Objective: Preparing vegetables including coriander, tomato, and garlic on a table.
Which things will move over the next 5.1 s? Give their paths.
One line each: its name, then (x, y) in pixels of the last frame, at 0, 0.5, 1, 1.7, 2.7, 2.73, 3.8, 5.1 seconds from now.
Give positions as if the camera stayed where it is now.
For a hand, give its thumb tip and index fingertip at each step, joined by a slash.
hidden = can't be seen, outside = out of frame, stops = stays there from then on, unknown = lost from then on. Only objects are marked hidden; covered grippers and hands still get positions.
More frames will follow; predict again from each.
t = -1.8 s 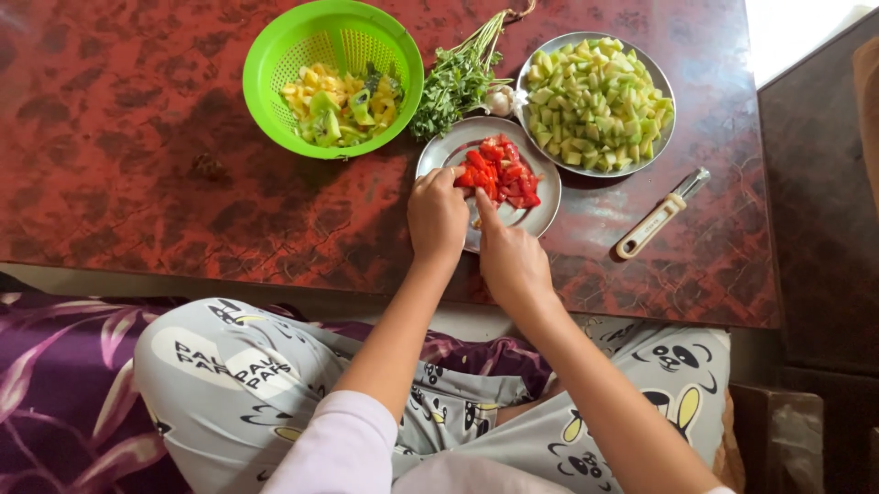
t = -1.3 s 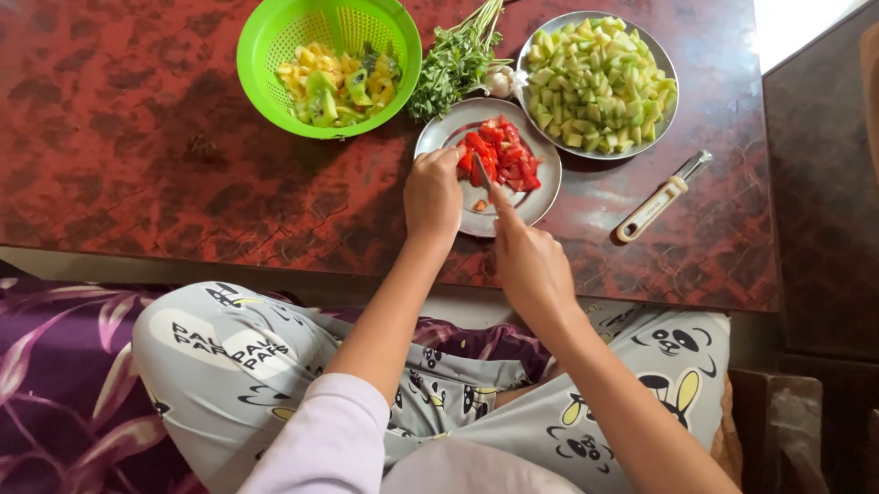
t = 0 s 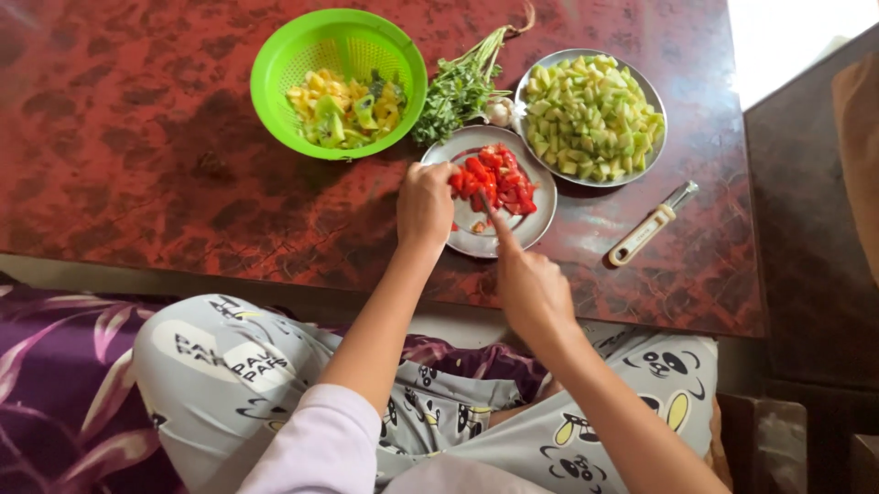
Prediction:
small kitchen knife: (490, 210) (468, 190) (468, 185) (480, 207) (466, 188) (466, 184) (478, 193) (468, 213)
left hand: (443, 187)/(452, 176) (453, 198)/(451, 183) (451, 196)/(448, 183) (464, 198)/(460, 193) (451, 188)/(454, 194) (451, 187)/(454, 192) (444, 194)/(446, 177) (447, 184)/(441, 189)
right hand: (509, 261)/(502, 210) (478, 240)/(479, 193) (477, 228)/(474, 186) (497, 263)/(492, 204) (481, 232)/(476, 185) (483, 234)/(477, 185) (495, 241)/(491, 192) (491, 277)/(485, 213)

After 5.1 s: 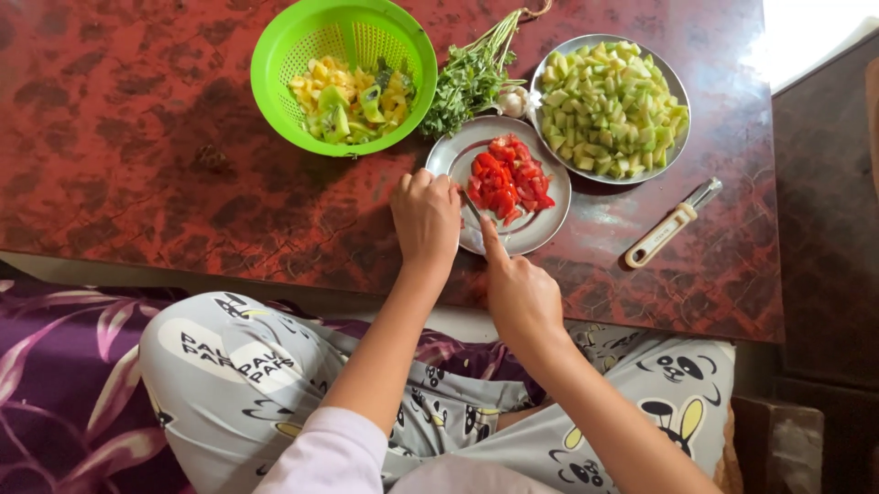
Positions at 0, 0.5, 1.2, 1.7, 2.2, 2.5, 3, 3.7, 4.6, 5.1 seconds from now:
small kitchen knife: (478, 214) (540, 197) (540, 183) (506, 165) (526, 209) (547, 216) hidden hidden (567, 170) (559, 152)
left hand: (456, 183)/(450, 188) (525, 206)/(504, 181) (499, 193)/(495, 183) (497, 185)/(498, 188) (504, 179)/(503, 176) (488, 159)/(489, 153) (462, 167)/(470, 164) (473, 182)/(467, 180) (447, 175)/(449, 153) (467, 169)/(469, 155)
right hand: (500, 280)/(495, 214) (544, 234)/(549, 200) (525, 194)/(529, 211) (508, 185)/(503, 205) (519, 176)/(535, 222) (541, 171)/(546, 213) (539, 178)/(556, 180) (526, 182)/(553, 170) (537, 158)/(540, 150) (565, 170)/(570, 163)

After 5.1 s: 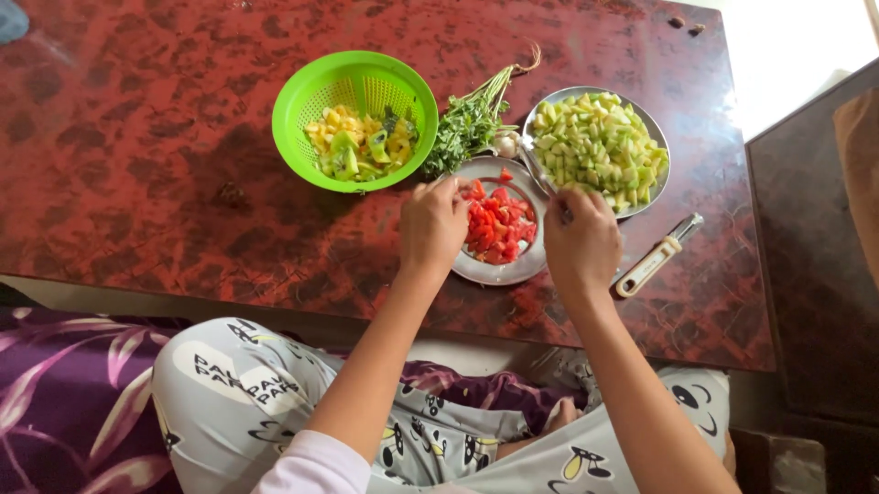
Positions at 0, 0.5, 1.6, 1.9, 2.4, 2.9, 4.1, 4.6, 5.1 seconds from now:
small steel plate of chopped tomato: (496, 221) (495, 216) (551, 251) (563, 247) (580, 232) stops
small kitchen knife: (548, 184) (562, 216) (631, 218) (642, 215) (641, 178) (559, 208) (486, 214) stops
white garlic bulb: (507, 144) (507, 144) (507, 144) (507, 144) (507, 144) (506, 147) (463, 209) (453, 207) (430, 188)
left hand: (464, 199)/(465, 187) (452, 219)/(449, 190) (499, 263)/(474, 246) (512, 258)/(488, 242) (510, 219)/(509, 214) (508, 180)/(503, 170) (454, 214)/(461, 196) (445, 213)/(442, 185) (431, 209)/(423, 167)
right hand: (554, 200)/(559, 194) (543, 238)/(575, 213) (612, 250)/(627, 234) (623, 244)/(637, 230) (633, 192)/(643, 207) (562, 221)/(574, 205) (487, 206)/(477, 207) (472, 211)/(471, 203) (439, 185)/(441, 182)

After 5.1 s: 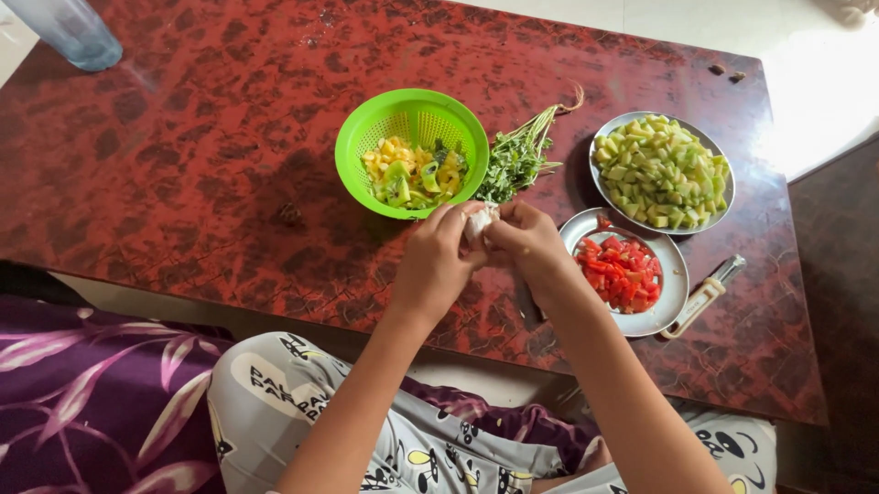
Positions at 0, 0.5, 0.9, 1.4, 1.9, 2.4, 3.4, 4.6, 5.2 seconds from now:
white garlic bulb: (478, 225) (427, 179) (425, 184) (438, 233) hidden hidden (431, 253) stops
small pale garlic clove: hidden hidden hidden (489, 223) (476, 256) (476, 237) (465, 205) (485, 204) (498, 248)
tan unpeeled garlic clove: hidden hidden hidden hidden hidden hidden hidden (492, 232) (492, 272)
left hand: (481, 244)/(477, 205) (439, 205)/(431, 172) (438, 185)/(434, 169) (429, 229)/(440, 225) (445, 244)/(435, 240) (471, 258)/(465, 240) (453, 198)/(457, 195) (398, 174)/(401, 181) (452, 213)/(453, 210)
right hand: (488, 222)/(488, 220) (444, 187)/(441, 197) (458, 190)/(455, 192) (505, 216)/(472, 209) (487, 242)/(469, 235) (492, 228)/(472, 221) (481, 196)/(466, 193) (499, 203)/(481, 203) (507, 243)/(492, 248)

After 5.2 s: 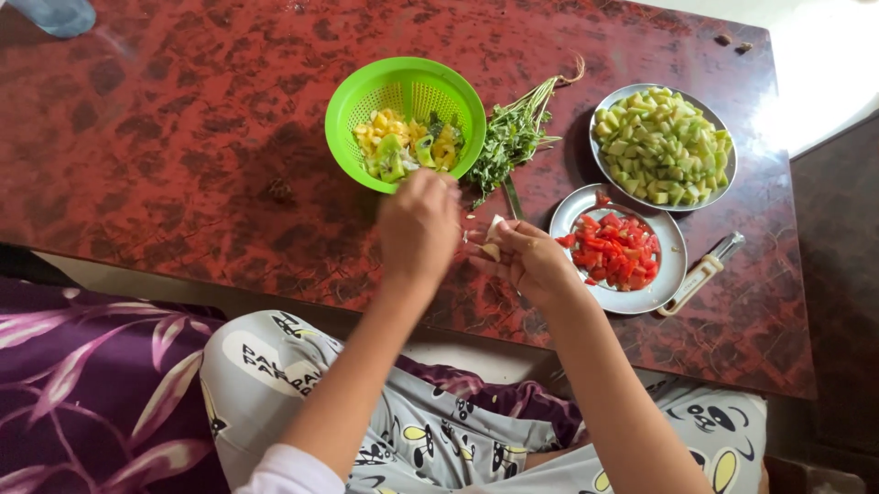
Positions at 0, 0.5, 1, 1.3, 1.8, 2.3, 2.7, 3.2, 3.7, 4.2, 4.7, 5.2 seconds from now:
small kitchen knife: (516, 211) (516, 211) (516, 211) (526, 223) (508, 189) (454, 198) (446, 196) (446, 160) (481, 177) (491, 171) (491, 174) (485, 177)
green plastic colander with peels: (405, 126) (405, 126) (405, 126) (405, 126) (408, 165) stops
small pale garlic clove: (496, 226) (485, 220) (460, 232) hidden hidden hidden hidden (434, 183) (445, 179) (452, 175) (453, 179) (449, 183)
left hand: (449, 190)/(450, 186) (482, 228)/(475, 222) (461, 233)/(460, 232) (457, 214)/(450, 207) (433, 215)/(430, 211) (442, 214)/(450, 209) (444, 211)/(454, 216) (424, 189)/(435, 193) (433, 185)/(438, 187) (447, 187)/(442, 182) (448, 188)/(443, 188) (448, 194)/(441, 193)
right hand: (505, 221)/(490, 226) (493, 219)/(484, 231) (499, 230)/(493, 221) (526, 244)/(538, 237) (510, 209)/(493, 223) (456, 214)/(455, 228) (450, 211)/(477, 220) (456, 170)/(474, 174) (454, 189)/(453, 185) (458, 187)/(460, 184) (460, 193)/(463, 190) (457, 196)/(463, 191)

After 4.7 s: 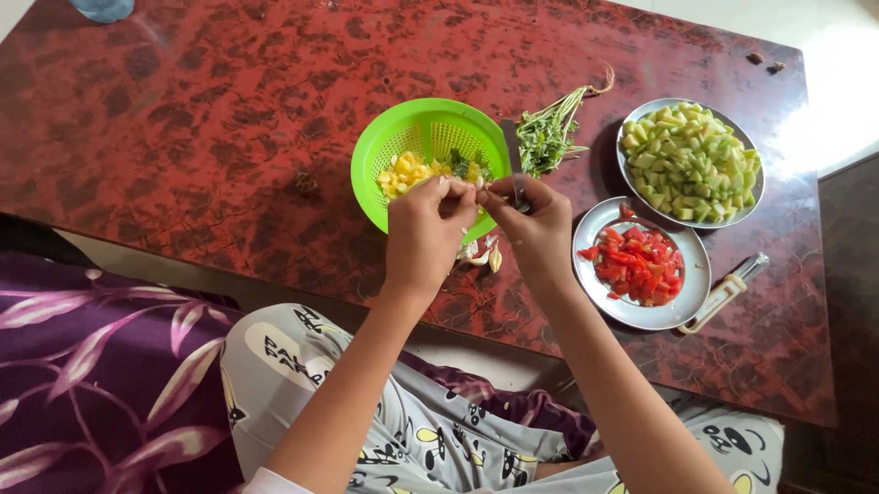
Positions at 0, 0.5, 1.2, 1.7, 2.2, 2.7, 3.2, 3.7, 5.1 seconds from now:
small kitchen knife: (518, 181) (512, 183) (515, 190) (511, 192) (510, 210) (501, 180) (513, 183) stops
small pale garlic clove: (478, 184) (474, 188) (473, 180) (473, 189) (470, 187) (464, 194) (460, 185) (459, 185) (463, 198)
right hand: (484, 198)/(487, 195) (481, 200)/(487, 196) (481, 192)/(483, 186) (487, 191)/(479, 189) (484, 191)/(480, 191) (471, 193)/(470, 195) (479, 184)/(473, 177) (474, 187)/(473, 186) (472, 198)/(472, 188)

